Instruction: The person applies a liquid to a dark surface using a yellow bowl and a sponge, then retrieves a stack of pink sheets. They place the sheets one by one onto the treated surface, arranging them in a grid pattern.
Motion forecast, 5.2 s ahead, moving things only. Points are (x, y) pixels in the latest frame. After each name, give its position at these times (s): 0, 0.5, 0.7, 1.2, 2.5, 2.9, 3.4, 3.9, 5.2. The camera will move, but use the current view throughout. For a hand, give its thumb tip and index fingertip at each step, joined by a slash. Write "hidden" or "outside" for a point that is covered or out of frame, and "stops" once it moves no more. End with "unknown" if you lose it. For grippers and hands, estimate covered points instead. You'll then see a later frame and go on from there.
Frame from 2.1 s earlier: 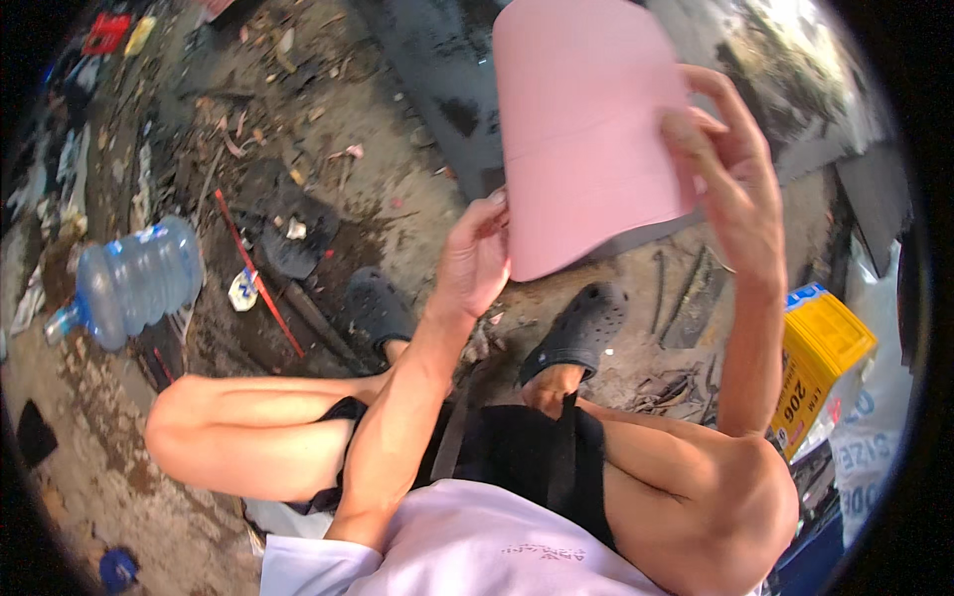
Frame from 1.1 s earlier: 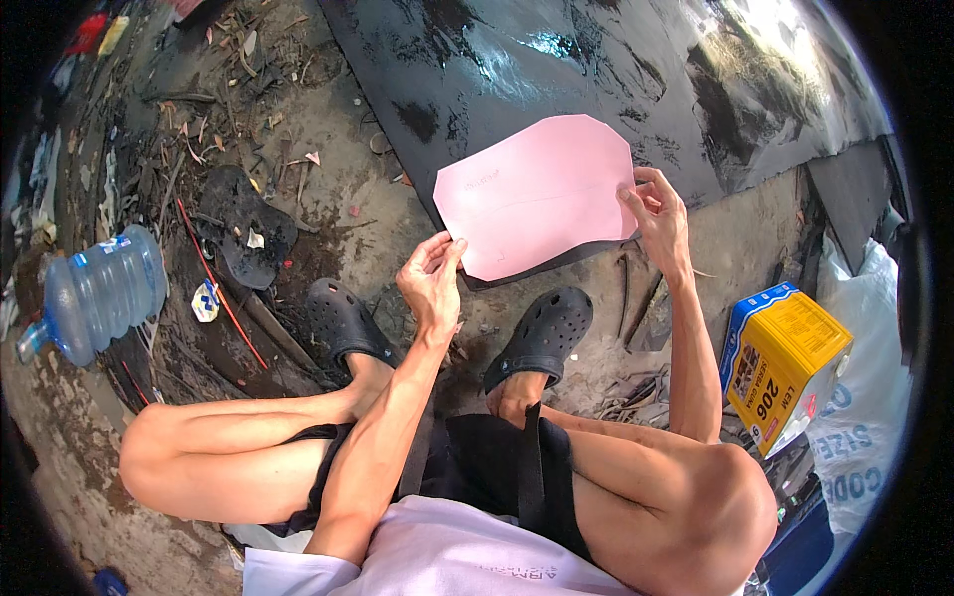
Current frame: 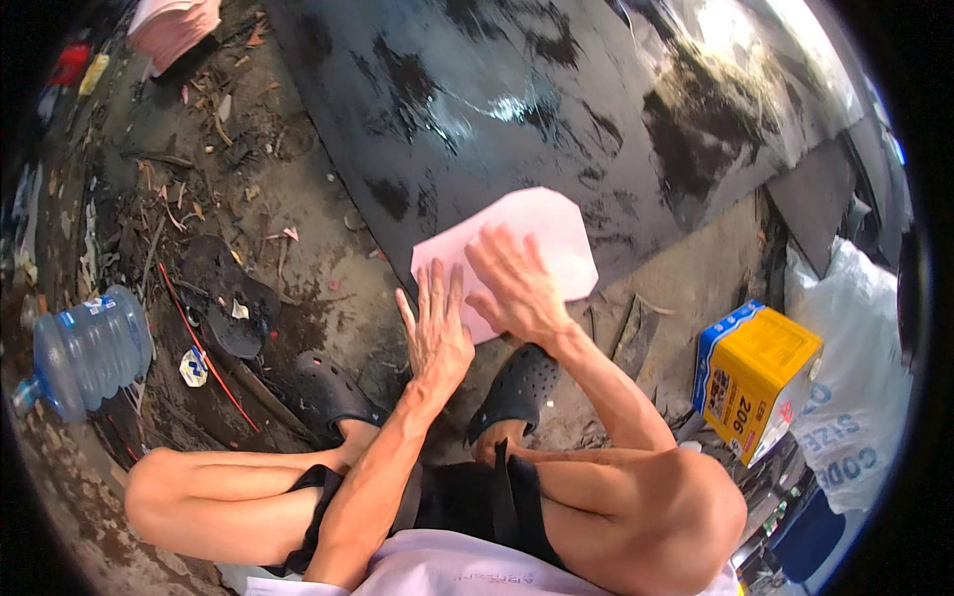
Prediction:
pink sheet: hidden outside outside outside (430, 161) (448, 176) (445, 172) (446, 182) (471, 188)
left hand: (455, 324)/(453, 265) (357, 146)/(352, 140) (216, 20)/(211, 39) (157, 7)/(151, 8) (377, 221)/(378, 237) (394, 234)/(386, 238) (399, 235)/(371, 175) (409, 236)/(384, 172) unknown
right hand: (491, 283)/(489, 236) (431, 326)/(439, 275) (506, 284)/(514, 230) (514, 232)/(513, 215) (516, 135)/(520, 134) (517, 148)/(530, 144) (523, 148)/(542, 107) (465, 146)/(481, 106) (415, 29)/(428, 19)

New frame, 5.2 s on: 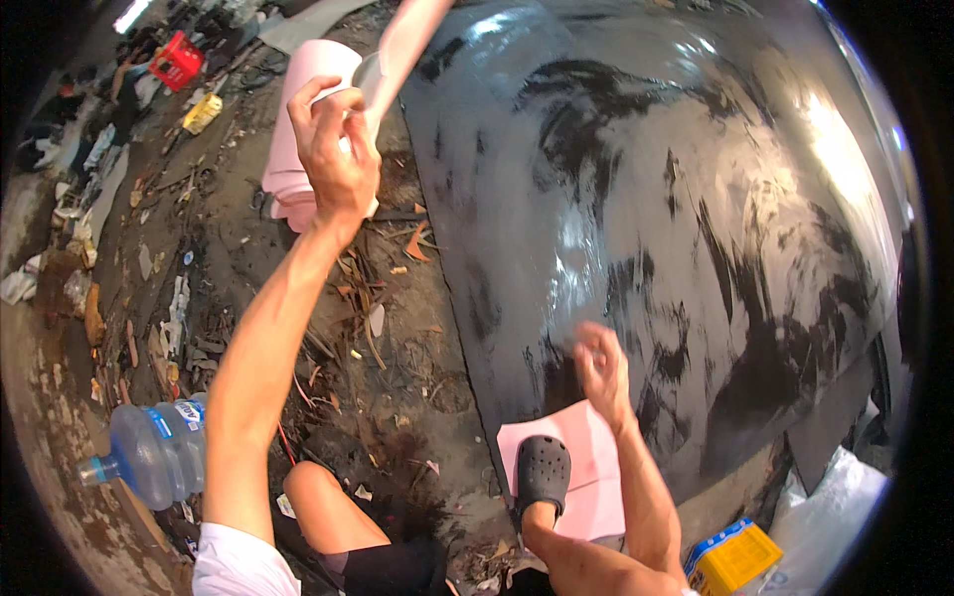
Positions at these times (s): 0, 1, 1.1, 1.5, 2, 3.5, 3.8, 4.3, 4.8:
pink sheet: (395, 60) (535, 357) (539, 362) (539, 360) (526, 360) (538, 362) stops
pink sheet: (310, 97) (310, 97) (310, 97) (310, 97) (310, 97) (262, 144) (465, 254) (517, 276) (515, 276)
left hand: (346, 110)/(345, 97) (487, 398)/(475, 391) (489, 401)/(474, 394) (495, 403)/(468, 385) (508, 415)/(489, 354) (236, 182)/(226, 178) (411, 267)/(380, 250) (464, 315)/(451, 310) (470, 324)/(443, 301)
right hand: (573, 346)/(581, 323) (601, 357)/(608, 334) (603, 359)/(608, 336) (605, 361)/(617, 332) (544, 333)/(557, 296) (405, 141)/(405, 98) (527, 227)/(522, 221) (580, 273)/(580, 261) (578, 277)/(588, 251)

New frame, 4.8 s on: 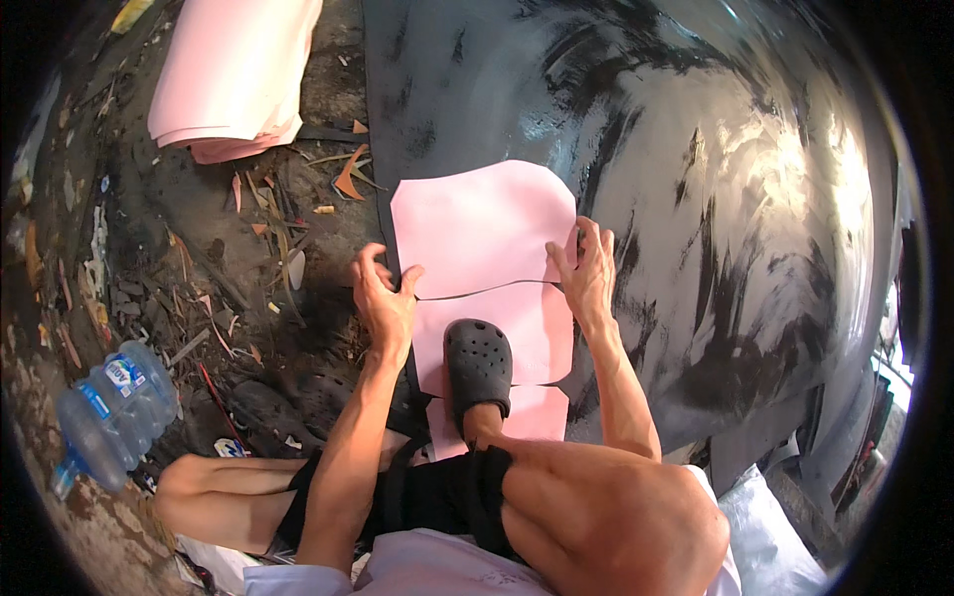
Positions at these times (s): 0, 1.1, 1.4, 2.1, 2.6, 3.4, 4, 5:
pink sheet: (483, 228) (484, 232) (459, 222) stops
pink sheet: (234, 67) outside (417, 88) (464, 111) (472, 125) (517, 133) (462, 155) (462, 155)
pink sheet: hidden hidden (229, 55) (229, 55) (229, 55) (278, 31) (234, 102) (227, 31)
left hand: (419, 276)/(390, 244) (239, 9)/outside (400, 135)/(368, 108) (389, 141)/(368, 133) (404, 159)/(382, 147) (316, 33)/(270, 3) (209, 63)/(184, 54) outside
right hand: (558, 246)/(579, 219) (480, 229)/(491, 183) (519, 163)/(507, 144) (538, 109)/(548, 91) (540, 127)/(555, 107) (481, 155)/(510, 106) (507, 55)/(504, 33) (548, 80)/(561, 50)

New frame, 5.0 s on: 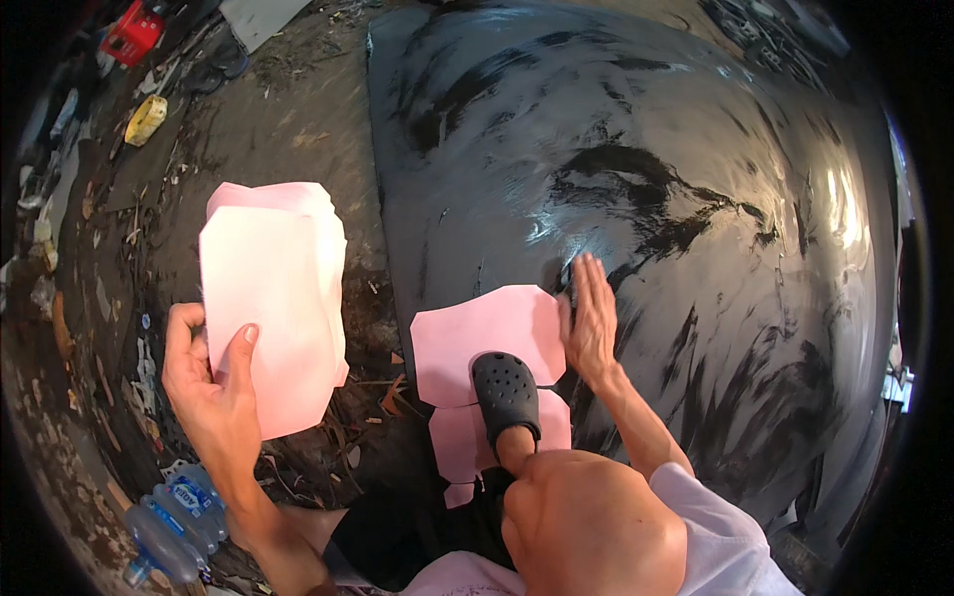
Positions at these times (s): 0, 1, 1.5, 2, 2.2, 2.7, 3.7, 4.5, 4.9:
pink sheet: (268, 317) (486, 459) (502, 333) (473, 235) (476, 240) (474, 245) (483, 234) stops
pink sheet: hidden (272, 300) (272, 300) (272, 300) (272, 300) (272, 300) (282, 286) (429, 288) (470, 124)
left hand: (245, 327)/(226, 321) (446, 523)/(469, 490) (440, 364)/(429, 347) (413, 284)/(397, 273) (419, 287)/(402, 276) (417, 291)/(387, 266) (254, 338)/(221, 285) (397, 307)/(357, 256) (402, 162)/(388, 153)
right hand: (557, 300)/(572, 264) (558, 405)/(480, 376) (562, 307)/(556, 285) (540, 248)/(543, 232) (541, 246)/(545, 231) (541, 252)/(558, 222) (282, 236)/(283, 199) (491, 306)/(460, 309) (551, 111)/(552, 98)

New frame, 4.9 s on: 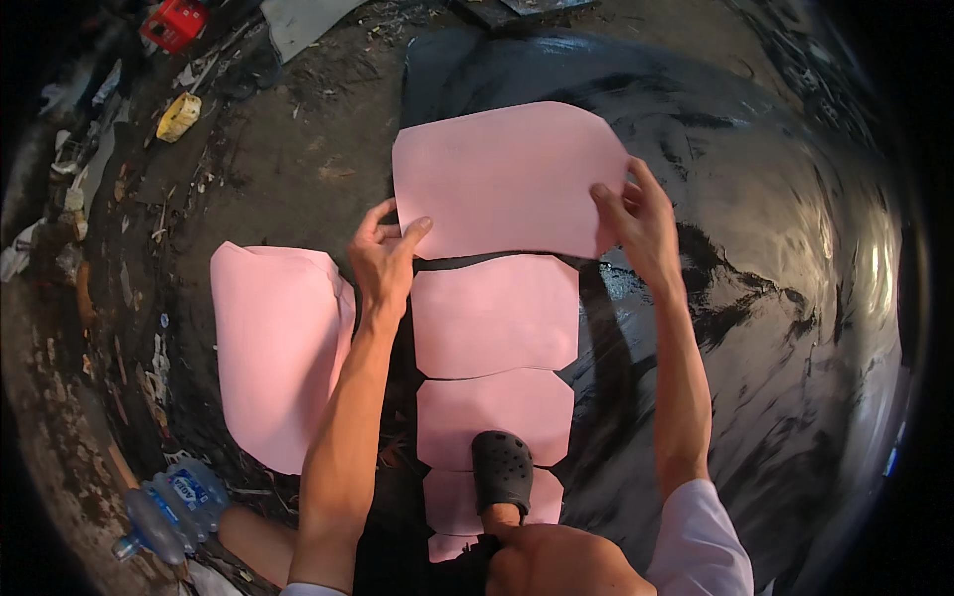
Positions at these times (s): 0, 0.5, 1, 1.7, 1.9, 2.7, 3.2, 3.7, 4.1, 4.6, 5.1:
pink sheet: (507, 182) (490, 210) (486, 210) (483, 202) stops
pink sheet: (277, 353) (277, 353) (277, 353) (265, 345) (246, 364) (144, 437) (418, 136) (488, 113) (481, 118) stops
left hand: (426, 221)/(412, 206) (421, 242)/(410, 230) (465, 229)/(448, 186) (228, 368)/(189, 335) (203, 421)/(160, 382) (94, 445)/(85, 419) (331, 133)/(332, 133) (427, 155)/(416, 147) (424, 159)/(407, 147) (422, 160)/(391, 134) (457, 142)/(434, 107)
right hand: (598, 185)/(602, 166) (555, 202)/(563, 189) (486, 225)/(486, 179) (298, 292)/(308, 245) (301, 278)/(303, 238) (316, 467)/(275, 375) (493, 127)/(497, 117) (552, 110)/(559, 106) (542, 115)/(552, 108) (561, 117)/(580, 101) (515, 98)/(526, 73)

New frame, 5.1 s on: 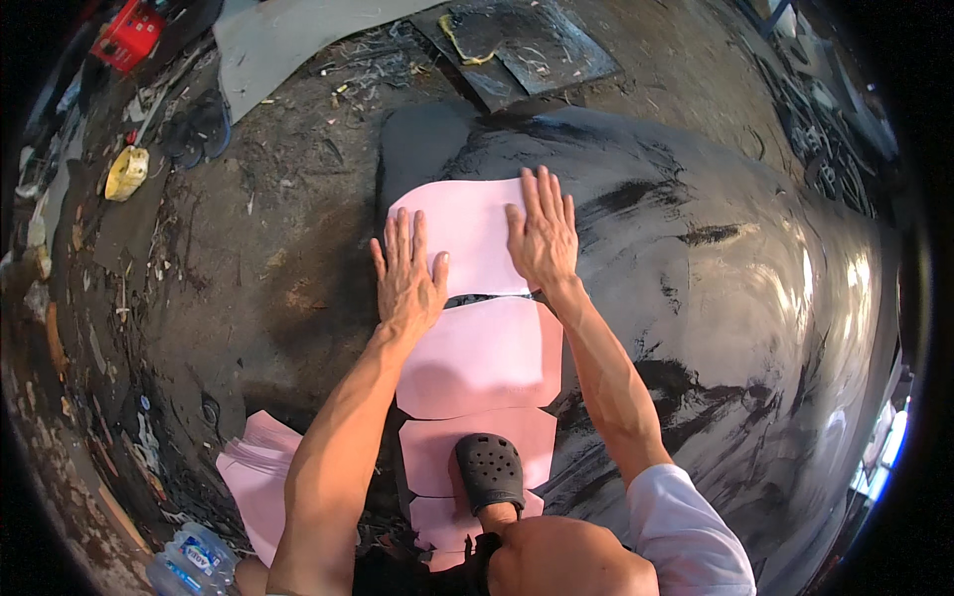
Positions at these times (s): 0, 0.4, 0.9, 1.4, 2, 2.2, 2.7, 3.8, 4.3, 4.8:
small bunch of pink sheets: hidden hidden (288, 492) (267, 541) outside (474, 551) (463, 556) stops
pink sheet: hidden hidden hidden hidden outside (476, 550) (470, 549) outside outside outside
left hand: (443, 259)/(418, 214) (404, 367)/(378, 305) (187, 500)/(179, 485) outside outside (442, 541)/(444, 528) (450, 558)/(449, 555) outside outside outside
right hand: (513, 207)/(529, 171) (446, 367)/(463, 323) (307, 486)/(290, 435) (277, 549)/(243, 531) outside outside outside outside outside outside

